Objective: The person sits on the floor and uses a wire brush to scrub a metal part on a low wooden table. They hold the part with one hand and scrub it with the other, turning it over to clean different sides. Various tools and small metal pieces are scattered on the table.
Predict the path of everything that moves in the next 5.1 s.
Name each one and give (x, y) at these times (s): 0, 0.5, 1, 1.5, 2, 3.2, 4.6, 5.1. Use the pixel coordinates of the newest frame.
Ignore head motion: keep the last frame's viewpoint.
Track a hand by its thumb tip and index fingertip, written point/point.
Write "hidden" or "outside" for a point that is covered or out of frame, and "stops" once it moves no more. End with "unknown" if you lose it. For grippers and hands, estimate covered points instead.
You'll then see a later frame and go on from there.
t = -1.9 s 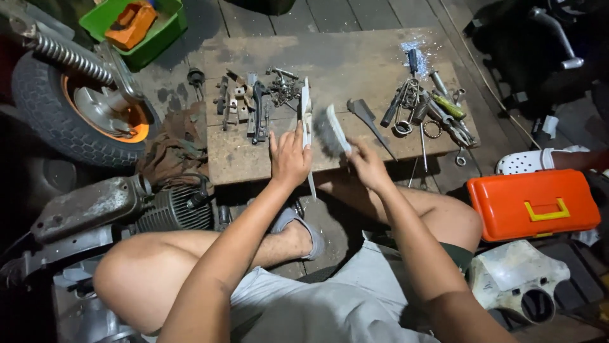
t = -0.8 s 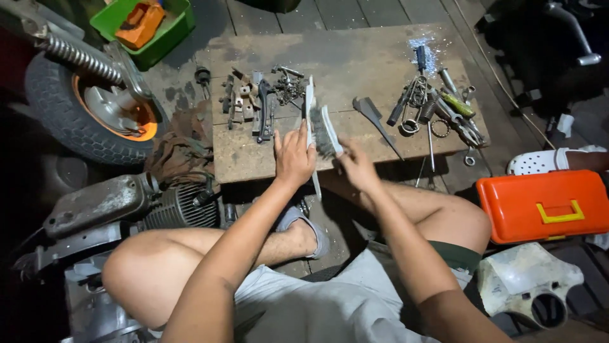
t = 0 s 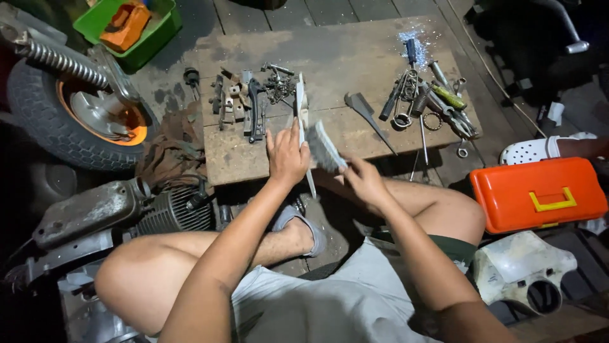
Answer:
wire brush with pale handle: (328, 151) (331, 149) (329, 144) (333, 137) (329, 132) (320, 139) (330, 137) (337, 126)
right hand: (340, 169)/(341, 160) (350, 168)/(346, 155) (342, 165)/(341, 151) (339, 158)/(344, 148) (339, 151)/(338, 138) (325, 162)/(326, 152) (337, 163)/(340, 150) (340, 152)/(343, 141)

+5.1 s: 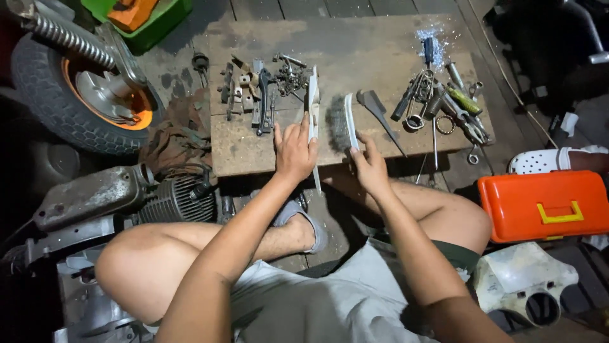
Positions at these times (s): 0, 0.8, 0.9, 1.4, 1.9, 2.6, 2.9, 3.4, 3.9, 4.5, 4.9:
wire brush with pale handle: (347, 126) (327, 141) (328, 151) (328, 145) (326, 136) (333, 146) (327, 145) (329, 138) (330, 136) (331, 137) (332, 146)
right hand: (349, 153)/(352, 141) (325, 163)/(330, 151) (330, 176)/(334, 164) (329, 168)/(334, 155) (325, 160)/(330, 147) (345, 171)/(344, 160) (330, 168)/(332, 158) (332, 162)/(334, 151) (334, 162)/(338, 149) (335, 160)/(337, 149) (338, 171)/(341, 158)

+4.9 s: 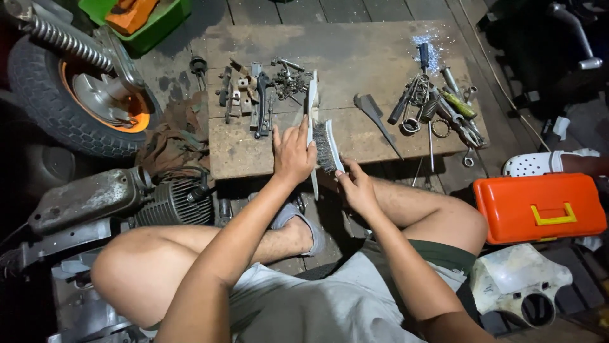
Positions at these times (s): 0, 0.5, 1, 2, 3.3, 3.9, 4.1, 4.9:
wire brush with pale handle: (330, 150) (330, 153) (331, 152) (329, 142) (326, 153) (330, 158) (331, 137) (327, 147)
right hand: (336, 174)/(339, 162) (337, 177)/(338, 165) (337, 177)/(338, 166) (335, 165)/(336, 153) (331, 177)/(333, 162) (341, 182)/(342, 168) (334, 160)/(336, 146) (329, 171)/(333, 157)

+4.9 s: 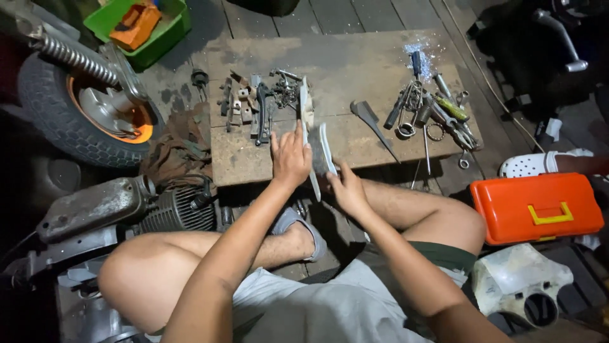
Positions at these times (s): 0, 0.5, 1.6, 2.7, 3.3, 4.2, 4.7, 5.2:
wire brush with pale handle: (324, 152) (324, 151) (323, 160) (324, 124) (323, 134) (328, 156) (337, 114) (318, 125)
off-white slotted metal bracket: (307, 132) (307, 132) (306, 127) (307, 130) (310, 127) (309, 134) (300, 134) (294, 135)
left hand: (307, 146)/(299, 122) (305, 145)/(299, 123) (300, 141)/(295, 119) (302, 143)/(294, 119) (301, 140)/(293, 117) (307, 141)/(296, 118) (293, 144)/(285, 122) (293, 150)/(285, 124)
right hand: (326, 176)/(330, 162) (329, 177)/(331, 162) (332, 185)/(333, 169) (331, 151)/(333, 134) (328, 154)/(334, 139) (341, 180)/(339, 161) (352, 137)/(347, 112) (335, 137)/(332, 123)

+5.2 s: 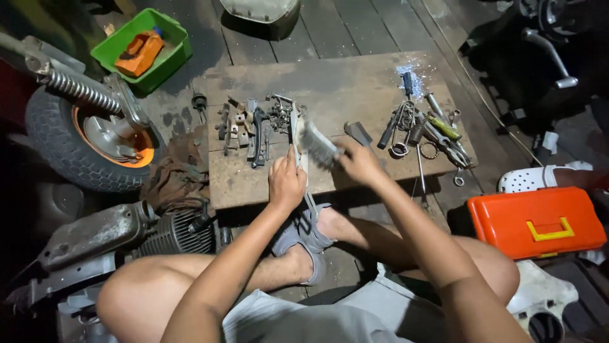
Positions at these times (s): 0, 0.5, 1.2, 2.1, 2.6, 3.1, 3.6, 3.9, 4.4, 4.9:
wire brush with pale handle: (323, 146) (342, 153) (352, 148) (337, 155) (334, 158) (334, 148) (334, 152) (330, 157) (334, 147) (332, 151)
off-white slotted metal bracket: (300, 156) (309, 157) (313, 156) stops
left hand: (299, 170)/(291, 146) (296, 163)/(296, 151) (311, 182)/(294, 153) (312, 185)/(297, 154) stops
right hand: (339, 157)/(336, 144) (357, 175)/(354, 158) (364, 170)/(361, 147) (354, 175)/(348, 160) (350, 178)/(345, 162) (347, 171)/(344, 156) (350, 172)/(343, 156) (348, 177)/(341, 160) (352, 170)/(345, 148) (346, 175)/(341, 155)

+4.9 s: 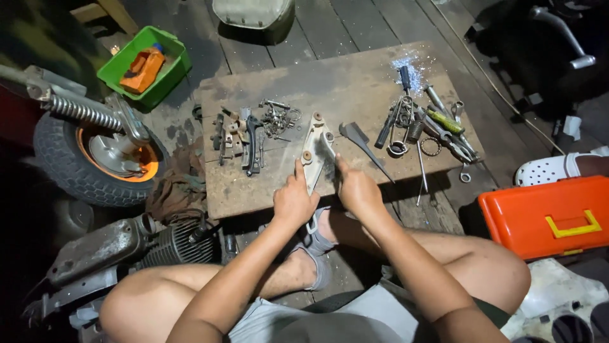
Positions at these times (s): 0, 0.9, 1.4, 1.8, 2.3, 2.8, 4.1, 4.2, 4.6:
right hand: (346, 180)/(340, 158) (339, 185)/(337, 163) (341, 190)/(346, 166) (347, 191)/(347, 169) (343, 191)/(345, 172) (341, 186)/(340, 165) (340, 183)/(341, 161) (339, 194)/(338, 169) (340, 189)/(339, 167)

